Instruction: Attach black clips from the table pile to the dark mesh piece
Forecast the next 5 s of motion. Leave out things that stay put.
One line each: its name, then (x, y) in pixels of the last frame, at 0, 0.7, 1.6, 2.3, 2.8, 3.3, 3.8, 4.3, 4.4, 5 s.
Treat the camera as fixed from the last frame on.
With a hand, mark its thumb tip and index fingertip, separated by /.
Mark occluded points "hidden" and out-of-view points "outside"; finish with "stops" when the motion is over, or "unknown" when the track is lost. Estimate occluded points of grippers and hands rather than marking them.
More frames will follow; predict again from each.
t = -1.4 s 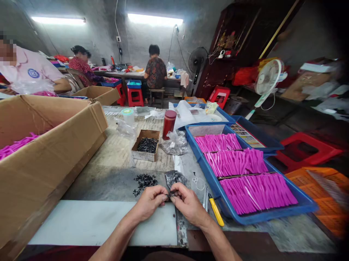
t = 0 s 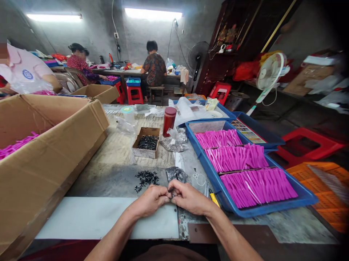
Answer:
small black clip: (170, 194) (148, 144) hidden hidden hidden hidden hidden hidden hidden hidden
small black clip: hidden hidden hidden (154, 178) (158, 182) (161, 183) (165, 179) (167, 181) (167, 181) (171, 183)
left hand: (168, 199)/(168, 205) (147, 145)/(148, 147) (153, 184)/(155, 185) (152, 181)/(153, 185) (157, 184)/(160, 184) (160, 185)/(162, 189) (163, 182)/(166, 185) (166, 184)/(170, 186) (167, 184)/(170, 186) (171, 184)/(170, 188)
right hand: (175, 200)/(169, 195) (182, 179)/(177, 180) (176, 178)/(175, 180) (179, 177)/(176, 179) (181, 179)/(173, 176) (181, 180)/(176, 179) (181, 181)/(181, 182) (179, 182)/(179, 182) (178, 181)/(178, 182) (175, 180)/(175, 185)

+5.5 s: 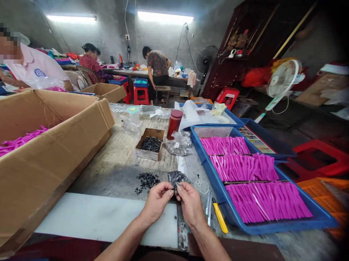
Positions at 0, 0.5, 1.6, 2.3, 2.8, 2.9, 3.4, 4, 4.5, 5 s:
small black clip: (174, 188) (174, 189) (174, 190) (156, 156) hidden hidden hidden hidden hidden hidden
left hand: (174, 191)/(172, 193) (172, 191)/(173, 197) (171, 191)/(172, 197) (155, 159)/(156, 162) (154, 161)/(157, 161) (155, 174)/(159, 176) (159, 195)/(159, 198) (162, 196)/(160, 200) (162, 198)/(162, 202) (158, 192)/(167, 193)
right hand: (178, 186)/(177, 191) (178, 187)/(178, 194) (176, 188)/(175, 194) (187, 183)/(184, 182) (180, 183)/(177, 185) (180, 183)/(177, 184) (183, 184)/(179, 185) (184, 186)/(178, 183) stops

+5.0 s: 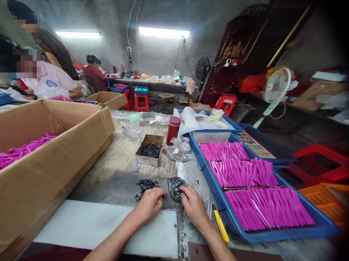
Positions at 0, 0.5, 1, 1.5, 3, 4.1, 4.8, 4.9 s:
small black clip: (165, 194) (164, 190) (165, 192) (171, 193) (171, 198) (171, 199) (170, 203) (170, 202)
left hand: (158, 198)/(167, 200) (161, 193)/(166, 194) (163, 195)/(167, 196) (172, 195)/(169, 195) (172, 202)/(170, 204) (172, 200)/(169, 204) (171, 204)/(170, 209) (171, 203)/(170, 208)
right hand: (185, 194)/(177, 189) (184, 194)/(176, 190) (182, 195)/(176, 190) (176, 197)/(174, 191) (172, 199)/(174, 193) (173, 201)/(173, 195) (171, 203)/(173, 193) (171, 202)/(173, 191)

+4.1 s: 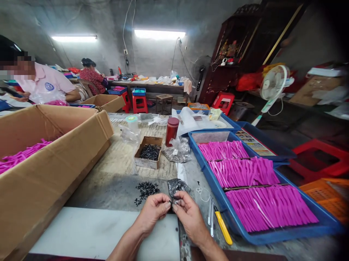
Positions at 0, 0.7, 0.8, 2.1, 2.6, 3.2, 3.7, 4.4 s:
small black clip: hidden hidden hidden hidden hidden hidden (147, 191) (154, 192)
left hand: (172, 203)/(170, 207) (172, 207)/(170, 213) (172, 207)/(170, 212) (147, 208)/(152, 209) (151, 208)/(153, 205) (147, 208)/(148, 208) (145, 195)/(147, 199) (155, 196)/(155, 192)
right hand: (174, 205)/(173, 199) (171, 207)/(174, 196) (171, 206)/(174, 194) (180, 193)/(178, 195) (180, 193)/(179, 194) (181, 193)/(176, 192) (182, 193)/(177, 192) (180, 193)/(178, 194)

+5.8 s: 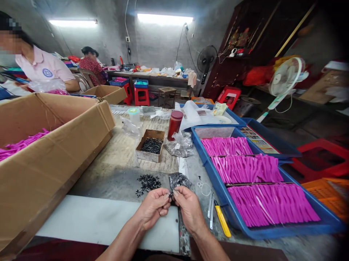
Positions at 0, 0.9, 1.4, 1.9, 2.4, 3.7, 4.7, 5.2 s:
small black clip: (171, 195) (171, 196) (171, 196) (170, 196) (170, 196) (155, 155) hidden hidden
left hand: (170, 197)/(169, 198) (170, 198)/(169, 201) (170, 198)/(169, 201) (170, 197)/(168, 200) (171, 197)/(168, 200) (152, 158)/(156, 158) (157, 181)/(159, 184) (156, 183)/(157, 187)
right hand: (173, 191)/(173, 195) (173, 191)/(174, 197) (174, 191)/(174, 197) (174, 191)/(174, 198) (173, 194)/(172, 199) (185, 189)/(183, 188) (181, 186)/(177, 188) (182, 187)/(178, 188)

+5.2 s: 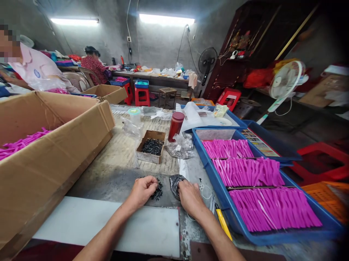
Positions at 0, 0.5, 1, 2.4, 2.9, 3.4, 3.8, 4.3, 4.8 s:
small black clip: (157, 182) (166, 192) (168, 195) (169, 197) (171, 198) (171, 199) (171, 200) (172, 202) (172, 202)
left hand: (157, 185)/(158, 189) (166, 192)/(166, 192) (169, 196)/(167, 196) (169, 198)/(168, 197) (170, 199)/(169, 202) (171, 199)/(170, 203) (171, 200)/(170, 204) (172, 204)/(170, 210) (170, 206)/(170, 210)
right hand: (183, 189)/(179, 191) (184, 190)/(178, 189) (183, 188)/(178, 188) (183, 190)/(179, 189) (177, 202)/(174, 203) (176, 203)/(174, 204) (176, 203)/(174, 204) stops

